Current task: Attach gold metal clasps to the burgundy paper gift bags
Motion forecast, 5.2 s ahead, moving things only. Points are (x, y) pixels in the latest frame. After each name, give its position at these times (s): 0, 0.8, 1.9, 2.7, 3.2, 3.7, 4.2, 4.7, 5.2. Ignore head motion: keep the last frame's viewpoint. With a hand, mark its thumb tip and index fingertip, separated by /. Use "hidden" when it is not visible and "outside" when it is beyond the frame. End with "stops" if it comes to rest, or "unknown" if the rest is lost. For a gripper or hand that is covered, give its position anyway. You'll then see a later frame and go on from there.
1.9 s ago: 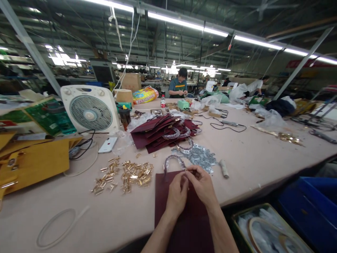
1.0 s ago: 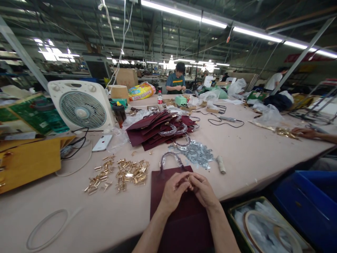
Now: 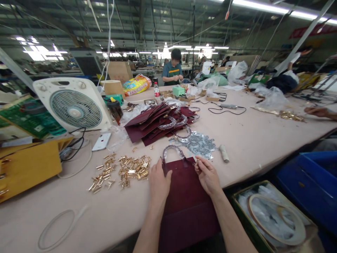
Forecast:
burgundy gift bag: (184, 200) (181, 196) (179, 195) (180, 196) stops
gold metal clasp: (197, 162) (190, 165) (185, 166) (184, 166) (183, 166) (184, 168) (191, 168) (193, 169) (191, 170)
left hand: (169, 170)/(164, 159) (165, 164)/(168, 162) (164, 166)/(175, 166) (164, 167)/(175, 165) (165, 167)/(175, 166) (165, 167)/(176, 167) stops
right hand: (199, 163)/(197, 158) (193, 166)/(191, 164) (189, 167)/(188, 165) (186, 166)/(186, 164) (184, 167)/(184, 166) (186, 169)/(186, 167) (195, 169)/(193, 165) (196, 170)/(195, 165) (194, 171)/(191, 166)

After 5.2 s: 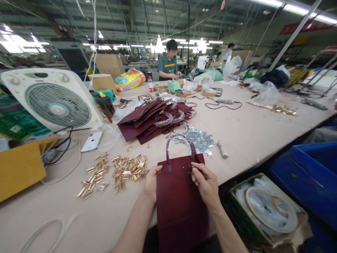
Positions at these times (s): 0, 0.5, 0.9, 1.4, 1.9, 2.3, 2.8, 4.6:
gold metal clasp: (191, 169) (183, 166) (183, 164) (182, 165) (183, 165) (185, 166) (207, 156) (240, 150)
right hand: (194, 170)/(190, 165) (186, 168)/(183, 162) (184, 167)/(181, 162) (184, 167)/(181, 162) (185, 168)/(181, 162) (188, 167)/(185, 161) (210, 159)/(209, 153) (251, 147)/(240, 142)

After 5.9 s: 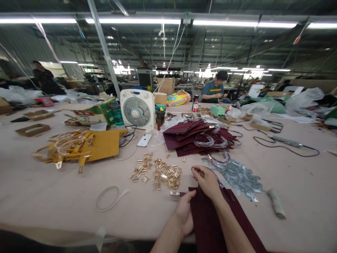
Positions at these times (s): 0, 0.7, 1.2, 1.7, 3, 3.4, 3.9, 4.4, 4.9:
burgundy gift bag: (219, 221) (224, 233) (229, 232) (222, 223) (237, 237) (237, 235) (235, 234) stops
gold metal clasp: (193, 171) (201, 192) (199, 193) (194, 195) (201, 201) stops
left hand: (198, 191)/(208, 190) (191, 183)/(205, 195) (192, 184)/(203, 186) (190, 185)/(197, 183) (196, 189)/(200, 190) (194, 189)/(199, 187) stops
right hand: (194, 171)/(192, 169) (202, 193)/(201, 190) (198, 194)/(198, 192) (195, 196)/(193, 192) (202, 207)/(198, 200) (203, 206)/(199, 200) stops

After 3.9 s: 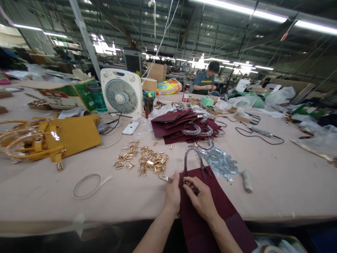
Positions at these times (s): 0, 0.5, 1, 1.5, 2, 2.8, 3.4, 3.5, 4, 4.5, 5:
burgundy gift bag: (211, 209) (211, 209) (212, 207) (214, 208) (204, 199) (212, 205) (202, 211) (203, 210) (196, 210) stops
gold metal clasp: (185, 182) (186, 182) (184, 182) (183, 182) (181, 185) hidden hidden hidden hidden (178, 180) hidden
gold metal clasp: (171, 146) (171, 146) (171, 146) (171, 146) (171, 146) (195, 152) (221, 157) (221, 168) (215, 178) (210, 176) (210, 175)
left hand: (178, 171)/(184, 173) (179, 171)/(184, 173) (179, 172)/(184, 172) (182, 173)/(185, 173) (182, 175)/(177, 170) (187, 177)/(179, 169) (180, 167)/(179, 157) (185, 165)/(188, 156) (204, 170)/(204, 172) (217, 161)/(214, 166) (207, 185)/(195, 170)
right hand: (186, 186)/(183, 180) (187, 187)/(184, 180) (185, 186)/(183, 181) (185, 185)/(179, 181) (188, 175)/(183, 172) (170, 151)/(170, 149) (224, 156)/(220, 155) (226, 169)/(223, 167) (219, 181)/(216, 178) (212, 177)/(209, 175) (211, 175)/(209, 174)

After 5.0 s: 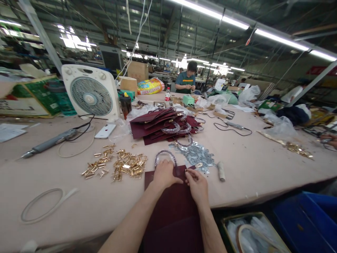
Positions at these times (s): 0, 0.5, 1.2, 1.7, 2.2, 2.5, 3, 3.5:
left hand: (184, 181)/(173, 169) (184, 180)/(173, 169) (183, 180)/(173, 169) (182, 176)/(174, 168) (183, 168)/(175, 170) (184, 170)/(175, 170) stops

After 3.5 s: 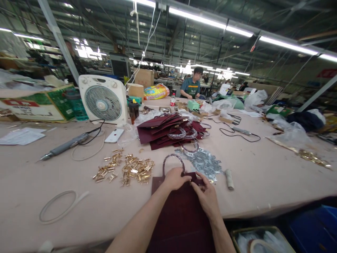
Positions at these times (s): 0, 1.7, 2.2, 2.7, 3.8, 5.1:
burgundy gift bag: (180, 213) (176, 220) stops
gold metal clasp: hidden hidden hidden (140, 146) (128, 201) (132, 197)
thin translucent tape roll: (58, 206) (58, 206) (58, 206) (58, 206) (105, 204) (103, 209)
right hand: (192, 182)/(195, 172) (123, 164)/(120, 158) (122, 158)/(119, 159) (140, 145)/(142, 142) (125, 215)/(125, 200) (126, 215)/(121, 220)

